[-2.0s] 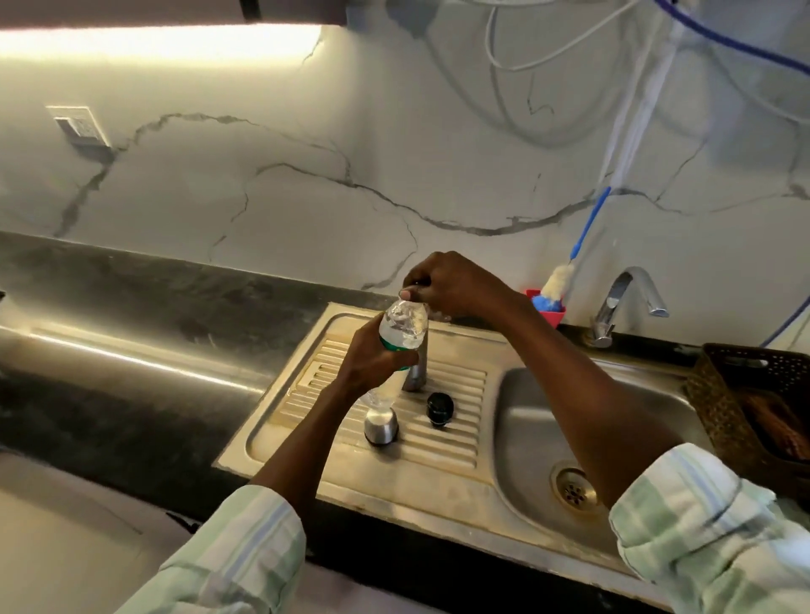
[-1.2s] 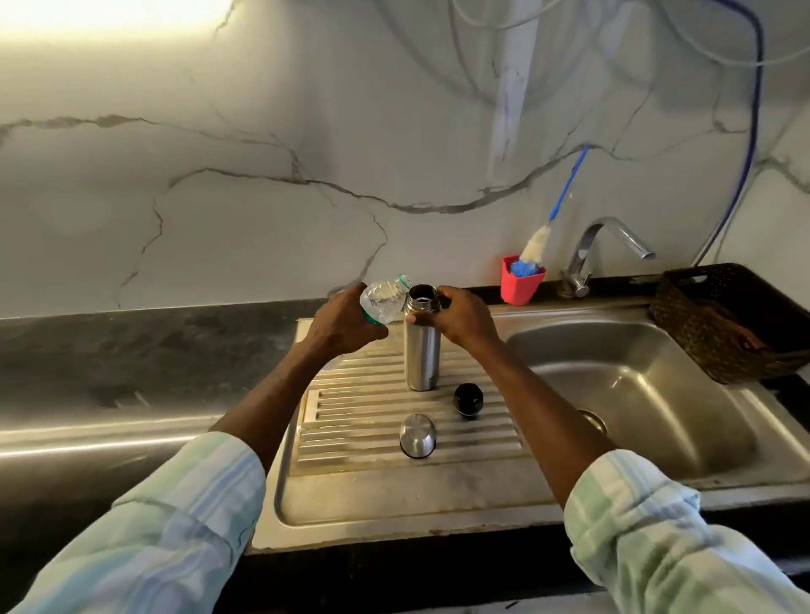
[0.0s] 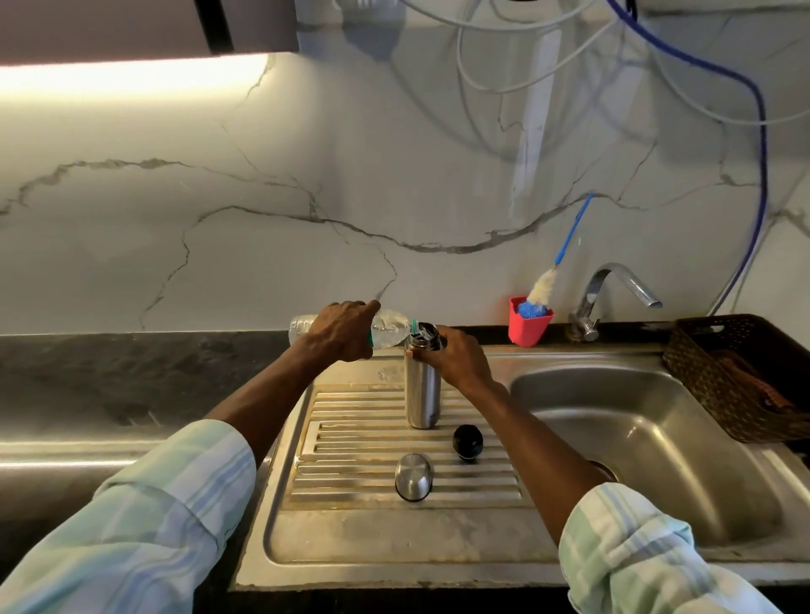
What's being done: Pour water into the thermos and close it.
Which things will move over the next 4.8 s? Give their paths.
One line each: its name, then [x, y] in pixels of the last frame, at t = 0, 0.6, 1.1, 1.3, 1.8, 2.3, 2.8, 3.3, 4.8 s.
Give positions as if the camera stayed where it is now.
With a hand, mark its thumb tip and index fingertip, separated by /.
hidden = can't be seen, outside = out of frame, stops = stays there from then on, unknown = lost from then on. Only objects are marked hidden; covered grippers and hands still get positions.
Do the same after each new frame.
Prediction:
left hand: [370, 347]/[375, 309] [368, 343]/[377, 306] [365, 340]/[376, 306] [366, 341]/[376, 305] [365, 339]/[377, 304] [365, 341]/[377, 303] [365, 339]/[377, 303] [365, 336]/[377, 303] [366, 331]/[379, 300]

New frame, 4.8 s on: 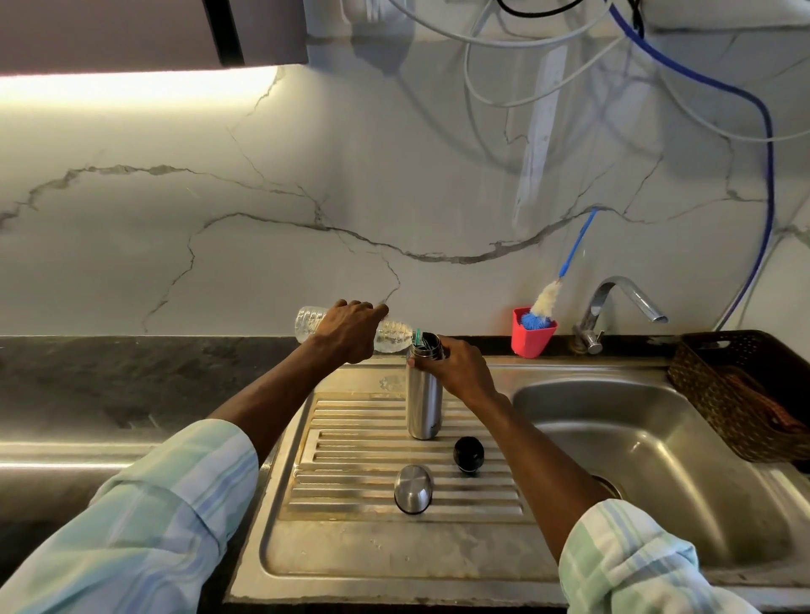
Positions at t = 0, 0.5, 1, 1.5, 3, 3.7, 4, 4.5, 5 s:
clear plastic water bottle with green label: [357, 330] [358, 328] [357, 326] [357, 322] [401, 282] [359, 366] [371, 413] [384, 430] [380, 435]
small green bottle cap: hidden hidden hidden hidden hidden [441, 352] [412, 345] [393, 375] [390, 374]
left hand: [368, 340]/[382, 309] [369, 339]/[383, 307] [370, 338]/[385, 302] [372, 337]/[386, 301] [385, 315]/[405, 297] [371, 396]/[361, 357] [395, 432]/[382, 393] [404, 444]/[396, 410] [403, 445]/[391, 413]
right hand: [409, 356]/[424, 345] [410, 358]/[424, 348] [409, 358]/[424, 348] [411, 358]/[424, 348] [410, 359]/[425, 349] [430, 349]/[416, 337] [389, 352]/[398, 340] [389, 363]/[385, 356] [392, 375]/[394, 361]

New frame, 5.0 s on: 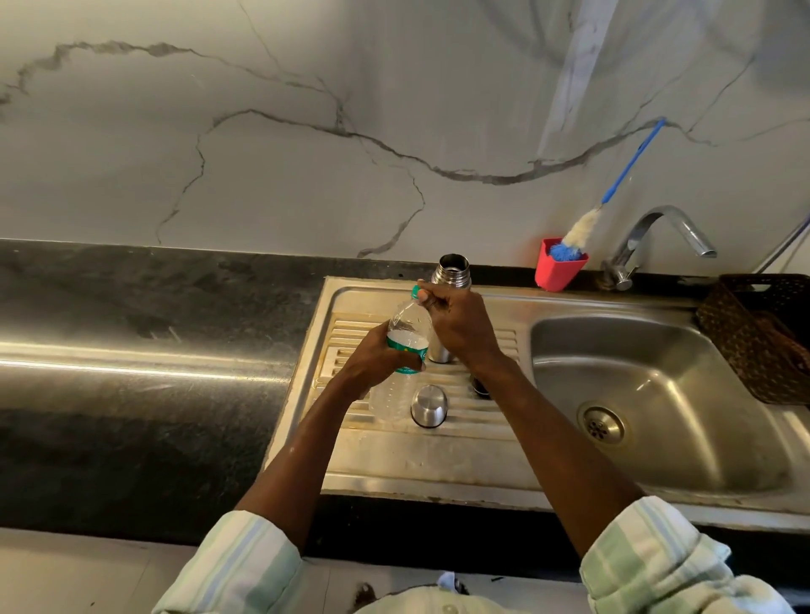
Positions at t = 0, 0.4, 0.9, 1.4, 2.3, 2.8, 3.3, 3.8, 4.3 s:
clear plastic water bottle with green label: [402, 353] [405, 357] [424, 349] [492, 327] [532, 236] [518, 241] stops
small green bottle cap: [418, 292] [415, 294] [438, 287] [523, 266] [547, 201] [527, 206] stops
left hand: [425, 364]/[413, 333] [427, 374]/[422, 338] [444, 364]/[441, 333] [512, 343]/[508, 308] [521, 286]/[487, 254] [510, 283]/[493, 266] [511, 279]/[514, 265] [434, 364]/[448, 358] [410, 379]/[420, 370]
right hand: [419, 294]/[421, 281] [419, 297]/[411, 288] [435, 289]/[430, 287] [504, 268]/[504, 263] [528, 220]/[543, 217] [517, 237]/[529, 228] [533, 244]/[540, 236] [493, 361]/[484, 351] [480, 390]/[480, 357]

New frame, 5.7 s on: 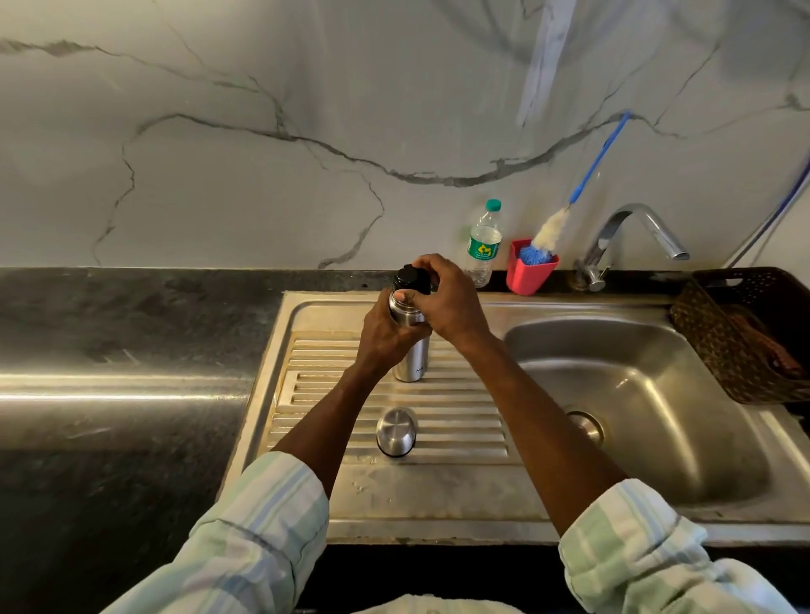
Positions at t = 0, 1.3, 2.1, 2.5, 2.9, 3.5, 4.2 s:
right hand: [399, 291]/[415, 264] [389, 286]/[411, 271] [383, 278]/[423, 273] [374, 278]/[414, 266] [397, 297]/[395, 271] [402, 301]/[398, 274] [420, 290]/[439, 276]

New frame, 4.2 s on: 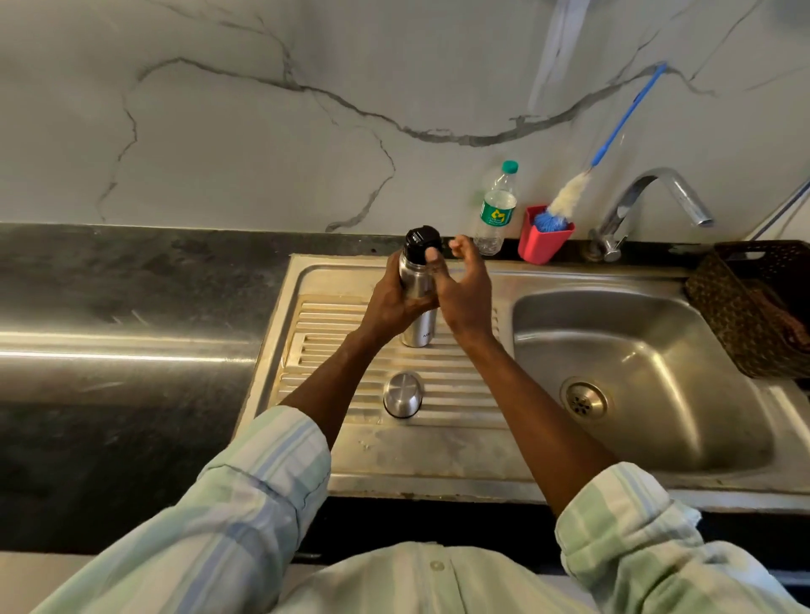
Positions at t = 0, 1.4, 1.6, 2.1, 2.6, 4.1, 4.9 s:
steel thermos cup lid: [402, 395] [421, 242] [421, 244] stops
left hand: [445, 297]/[415, 254] [443, 299]/[426, 264] [440, 295]/[422, 271] [437, 298]/[421, 268] [441, 301]/[421, 264] [441, 288]/[424, 265] [439, 284]/[426, 276]
right hand: [432, 251]/[452, 238] [411, 263]/[425, 215] [404, 267]/[430, 216] [408, 272]/[431, 222] [421, 254]/[432, 222] [404, 252]/[433, 229] [406, 265]/[435, 226]

